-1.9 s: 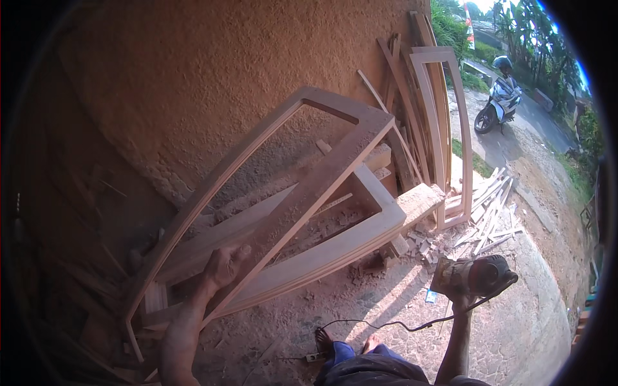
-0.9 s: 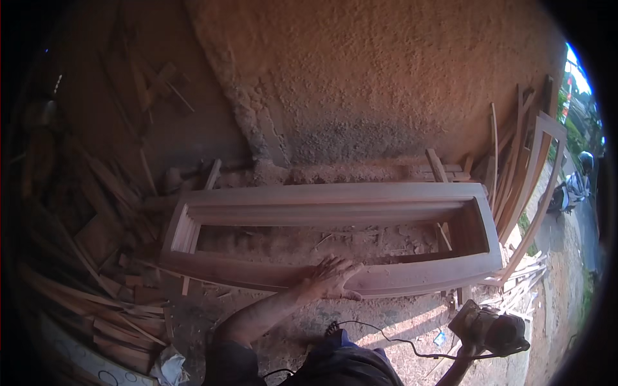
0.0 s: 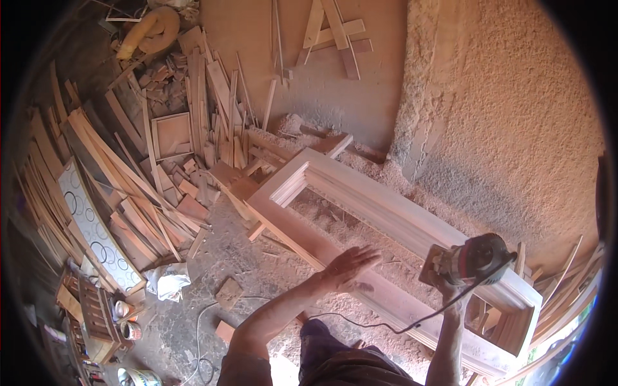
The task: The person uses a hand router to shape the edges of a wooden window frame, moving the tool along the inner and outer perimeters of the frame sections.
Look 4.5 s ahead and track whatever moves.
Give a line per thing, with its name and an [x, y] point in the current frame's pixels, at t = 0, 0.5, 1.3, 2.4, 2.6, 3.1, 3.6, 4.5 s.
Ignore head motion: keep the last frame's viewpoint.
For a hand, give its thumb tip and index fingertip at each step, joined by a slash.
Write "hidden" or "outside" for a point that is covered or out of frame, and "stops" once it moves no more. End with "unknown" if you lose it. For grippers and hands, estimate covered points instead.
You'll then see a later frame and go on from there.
corded hand router: [469, 262] [339, 156] [321, 164] [299, 185] [287, 191] [274, 193] [294, 179] [316, 160]
left hand: [369, 286]/[376, 255] [280, 184]/[288, 164] [304, 187]/[315, 172] [286, 208]/[301, 194] [277, 215]/[292, 197] [269, 210]/[280, 193] [286, 200]/[299, 186] [305, 186]/[318, 172]
right hand: [429, 273]/[457, 249] [316, 173]/[331, 157] [300, 174]/[318, 163] [276, 185]/[298, 175] [267, 195]/[290, 183] [258, 200]/[278, 186] [276, 186]/[296, 173] [299, 164]/[316, 156]

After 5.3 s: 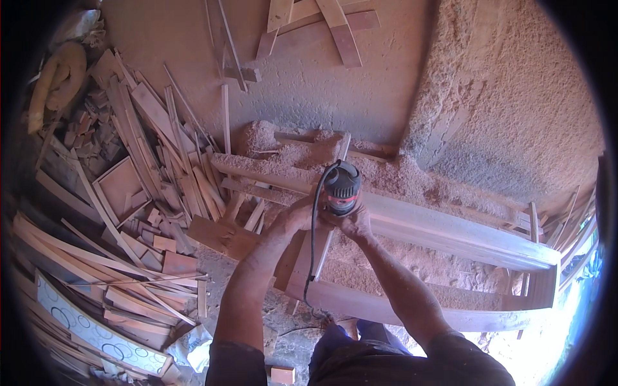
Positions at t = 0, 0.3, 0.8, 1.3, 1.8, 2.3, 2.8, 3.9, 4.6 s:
corded hand router: [340, 190] [329, 224] [300, 261] [299, 261] [324, 276] [373, 290] [350, 286] [286, 269] [292, 244]
left hand: [331, 228]/[342, 206] [327, 250]/[333, 226] [318, 291]/[307, 257] [328, 285]/[305, 269] [356, 293]/[339, 279] [388, 304]/[375, 296] [378, 301]/[361, 292] [324, 291]/[311, 273] [318, 278]/[307, 256]
right hand: [329, 216]/[336, 196] [319, 247]/[324, 223] [301, 290]/[304, 255] [320, 293]/[295, 270] [351, 304]/[329, 286] [397, 315]/[372, 297] [374, 312]/[347, 289] [311, 296]/[290, 267] [305, 274]/[300, 243]

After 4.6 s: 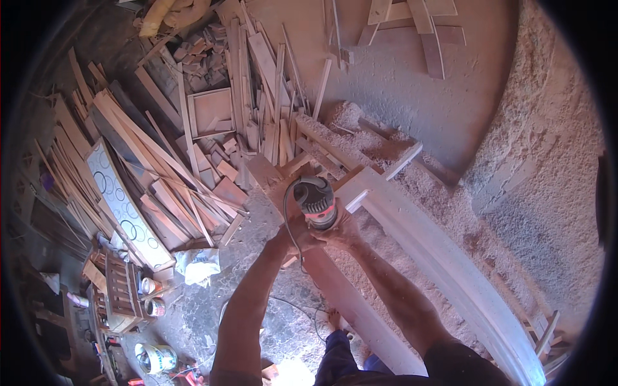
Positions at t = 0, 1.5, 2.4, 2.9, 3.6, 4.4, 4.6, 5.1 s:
corded hand router: [316, 203] [360, 282] [404, 333] [422, 358] [396, 329] [365, 296] [352, 283] [320, 250]
left hand: [321, 245]/[325, 222] [376, 318]/[378, 294] [411, 357]/[416, 339] [423, 374]/[419, 359] [409, 357]/[414, 340] [384, 331]/[387, 310] [371, 319]/[374, 297] [351, 293]/[351, 271]
right hand: [309, 230]/[322, 204] [365, 321]/[358, 283] [408, 366]/[406, 336] [422, 385]/[420, 359] [396, 357]/[396, 330] [372, 333]/[366, 299] [362, 321]/[355, 286] [332, 289]/[326, 254]

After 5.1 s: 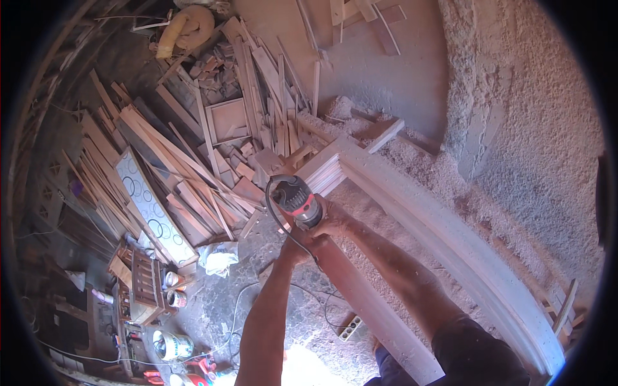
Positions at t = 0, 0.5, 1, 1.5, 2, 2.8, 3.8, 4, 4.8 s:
corded hand router: [296, 202] [329, 239] [377, 286] [402, 314] [434, 352] [439, 363] [411, 323] [402, 313] [377, 285]
left hand: [328, 243]/[328, 223] [359, 281]/[356, 255] [399, 323]/[384, 294] [420, 345]/[407, 320] [441, 373]/[429, 354] [441, 380]/[431, 361] [423, 350]/[404, 324] [415, 342]/[397, 317] [403, 324]/[387, 295]
right hand: [308, 235]/[303, 206] [340, 276]/[337, 247] [384, 327]/[382, 293] [407, 352]/[403, 317] [435, 384]/[438, 357] outside/[440, 363] [409, 358]/[406, 324] [402, 350]/[399, 317] [383, 328]/[377, 288]

